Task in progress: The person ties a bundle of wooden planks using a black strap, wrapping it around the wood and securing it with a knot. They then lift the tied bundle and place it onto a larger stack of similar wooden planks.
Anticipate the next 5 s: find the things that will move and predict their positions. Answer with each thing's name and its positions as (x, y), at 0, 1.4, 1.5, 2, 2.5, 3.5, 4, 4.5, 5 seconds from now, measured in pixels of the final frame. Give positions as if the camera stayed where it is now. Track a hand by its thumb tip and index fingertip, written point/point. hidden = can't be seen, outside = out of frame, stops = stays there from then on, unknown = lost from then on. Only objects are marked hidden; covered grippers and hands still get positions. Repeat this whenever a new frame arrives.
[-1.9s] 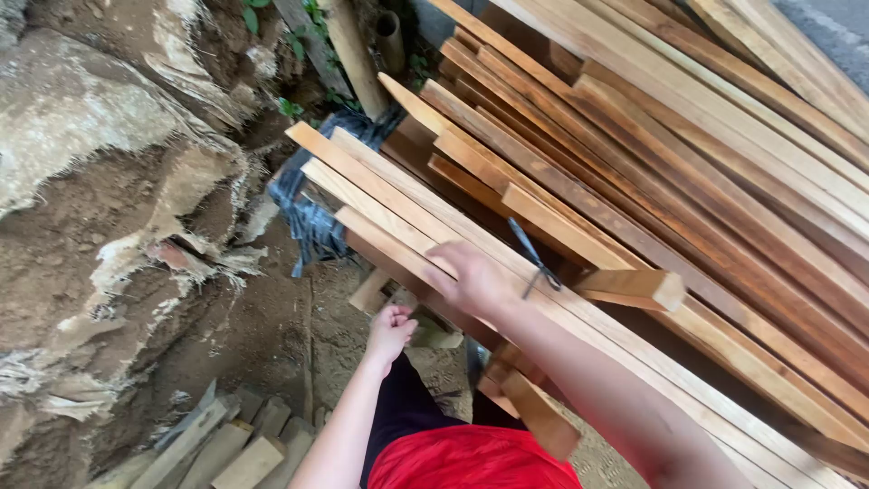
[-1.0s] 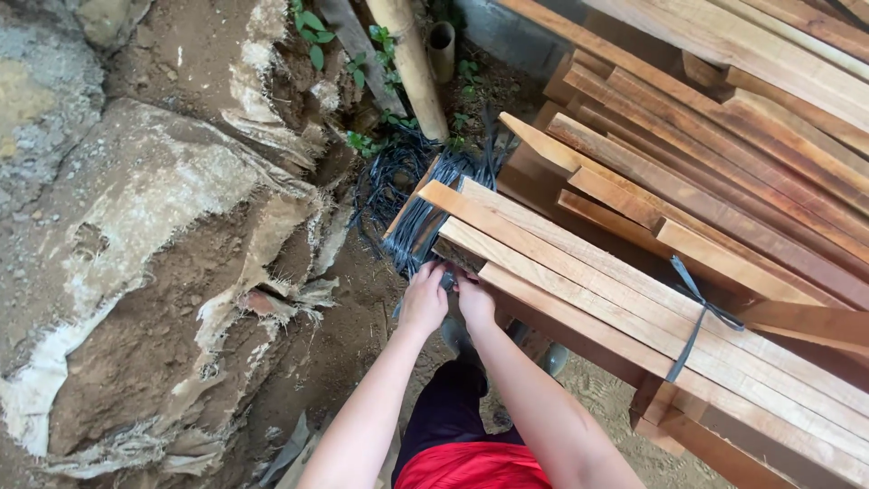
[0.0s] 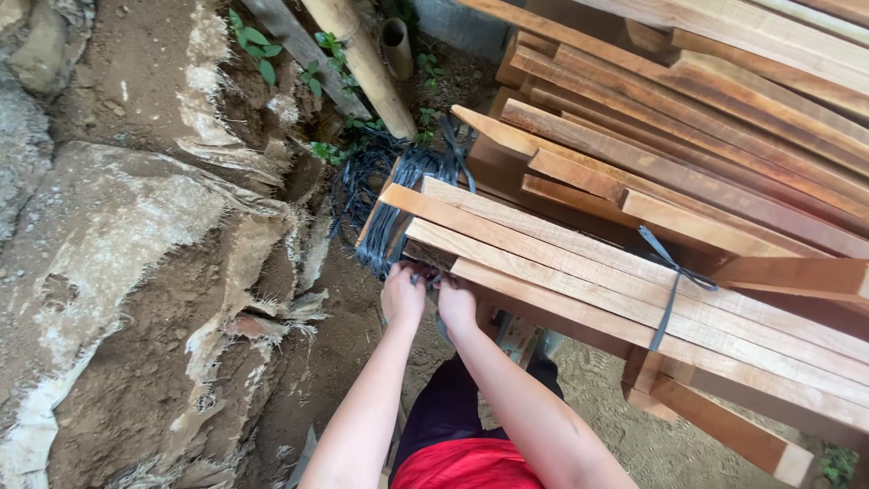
black strap: (429, 280) (763, 365) (772, 368) (790, 374) outside outside outside stops
left hand: (422, 276)/(419, 270) (623, 304)/(628, 308) (627, 297)/(633, 303) (656, 303)/(646, 304) outside/(862, 345) outside outside outside outside
right hand: (443, 273)/(444, 266) (766, 380)/(756, 380) (772, 379)/(760, 381) (780, 375)/(775, 372) outside/(860, 460) outside outside outside outside

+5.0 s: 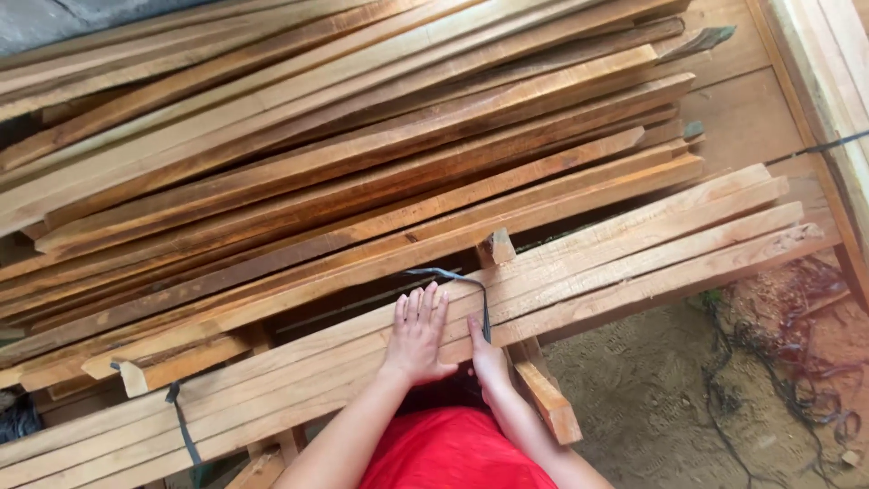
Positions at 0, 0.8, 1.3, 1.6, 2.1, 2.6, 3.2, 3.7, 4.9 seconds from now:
black strap: (486, 326) (402, 320) (476, 394) (486, 412) (483, 393) (471, 359) (446, 273) hidden (418, 341)
left hand: (454, 368)/(441, 293) (448, 364)/(437, 298) (449, 363)/(435, 290) (443, 363)/(434, 288) (451, 364)/(436, 289) (452, 365)/(437, 290) (432, 270)/(422, 282) (442, 278)/(428, 282) (407, 294)/(410, 307)
right hand: (470, 323)/(465, 360) (405, 323)/(427, 299) (497, 417)/(493, 407) (507, 444)/(504, 434) (495, 409)/(493, 404) (468, 360)/(467, 349) (466, 354)/(469, 338) (457, 357)/(451, 355) (437, 394)/(447, 397)

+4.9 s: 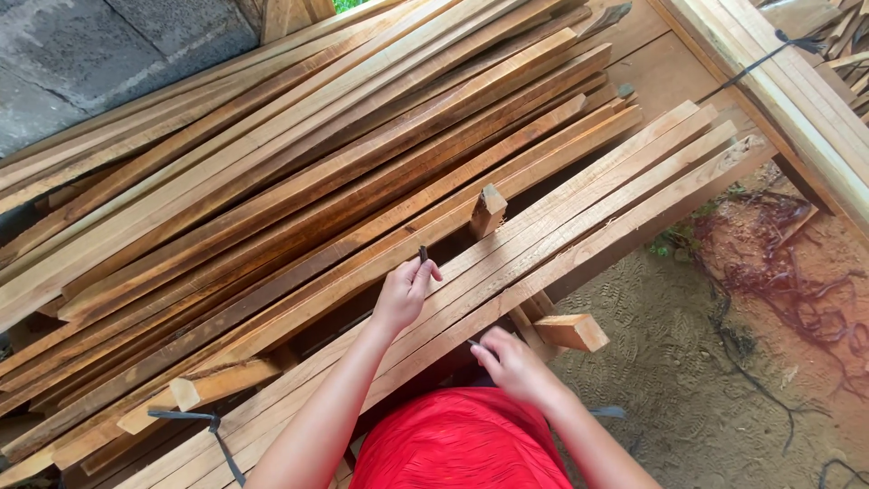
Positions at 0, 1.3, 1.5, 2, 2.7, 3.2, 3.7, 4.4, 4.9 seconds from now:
black strap: (448, 306) (477, 277) (497, 274) (458, 246) (502, 263) (465, 296) (458, 278) (463, 267) (438, 278)
left hand: (430, 262)/(434, 276) (407, 227)/(423, 238) (429, 228)/(440, 238) (432, 243)/(443, 240) (436, 239)/(441, 235) (455, 280)/(468, 275) (452, 269)/(460, 271) (443, 261)/(442, 265) (452, 263)/(451, 262)
right hand: (476, 351)/(485, 354) (472, 302)/(466, 293) (489, 290)/(479, 293) (458, 256)/(447, 255) (488, 268)/(473, 278) (441, 208)/(429, 215) (463, 300)/(452, 293) (467, 279)/(458, 276) (436, 282)/(437, 278)

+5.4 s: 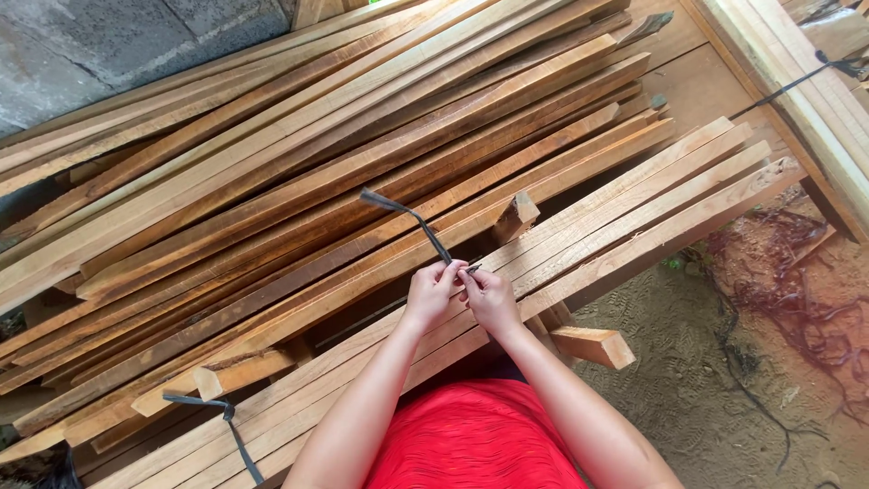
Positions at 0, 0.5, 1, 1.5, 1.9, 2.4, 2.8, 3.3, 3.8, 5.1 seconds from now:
black strap: (459, 272) (458, 273) (464, 289) (458, 278) (459, 286) (467, 285) (471, 286) (484, 289) stops
bundle of pale wooden planks: (390, 350) (390, 350) (390, 350) (390, 350) (390, 350) (390, 350) (390, 350) (411, 352) (409, 358) (419, 351)
left hand: (459, 267)/(466, 268) (458, 276)/(458, 285) (461, 273)/(458, 275) (457, 265)/(459, 278) (447, 256)/(446, 266) (460, 263)/(462, 271) (460, 264)/(464, 273) (476, 261)/(485, 273) (461, 266)/(468, 276) (476, 273)/(482, 287)
right hand: (462, 272)/(459, 280) (461, 276)/(468, 273) (472, 292)/(468, 289) (465, 282)/(460, 270) (477, 305)/(469, 298) (479, 302)/(473, 293) (492, 298)/(484, 294) (502, 304)/(495, 304) (497, 305)/(492, 302) (493, 304)/(490, 298)

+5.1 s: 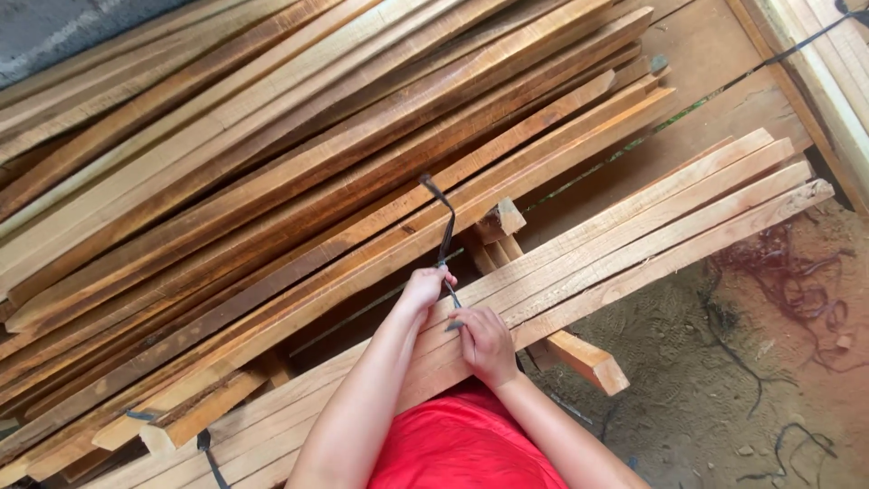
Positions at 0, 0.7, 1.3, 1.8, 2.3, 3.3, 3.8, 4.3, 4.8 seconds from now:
left hand: (447, 269)/(454, 285) (452, 284)/(450, 289) (460, 280)/(459, 281) (443, 259)/(449, 266) (441, 261)/(447, 262) (453, 256)/(459, 271) (442, 260)/(449, 263) (430, 259)/(441, 266) (449, 278)/(459, 271)
right hand: (459, 324)/(455, 318) (458, 327)/(460, 323) (458, 323)/(459, 320) (457, 319)/(457, 316) (459, 324)/(459, 322) (461, 319)/(460, 313) (461, 324)/(459, 319) (456, 268)/(456, 268) (447, 291)/(443, 286)

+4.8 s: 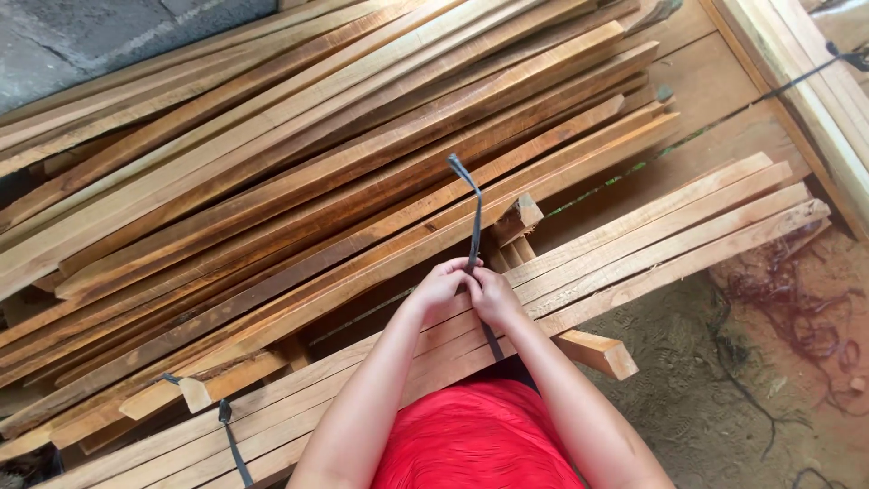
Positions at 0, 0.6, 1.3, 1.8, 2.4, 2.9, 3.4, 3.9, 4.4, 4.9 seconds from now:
left hand: (467, 268)/(477, 262) (462, 281)/(467, 277) (462, 276)/(460, 277) (464, 280)/(464, 280) (469, 285)/(470, 285) (463, 289)/(469, 282) (467, 276)/(469, 278) (469, 290)/(476, 282) (468, 272)/(469, 277) (471, 262)/(471, 272)
right hand: (466, 277)/(462, 273) (466, 270)/(466, 280) (467, 285)/(473, 271) (473, 279)/(475, 284) (463, 291)/(481, 292) (472, 283)/(478, 277) (473, 283)/(479, 278) (477, 285)/(478, 279) (474, 282)/(483, 277) (469, 284)/(478, 293)

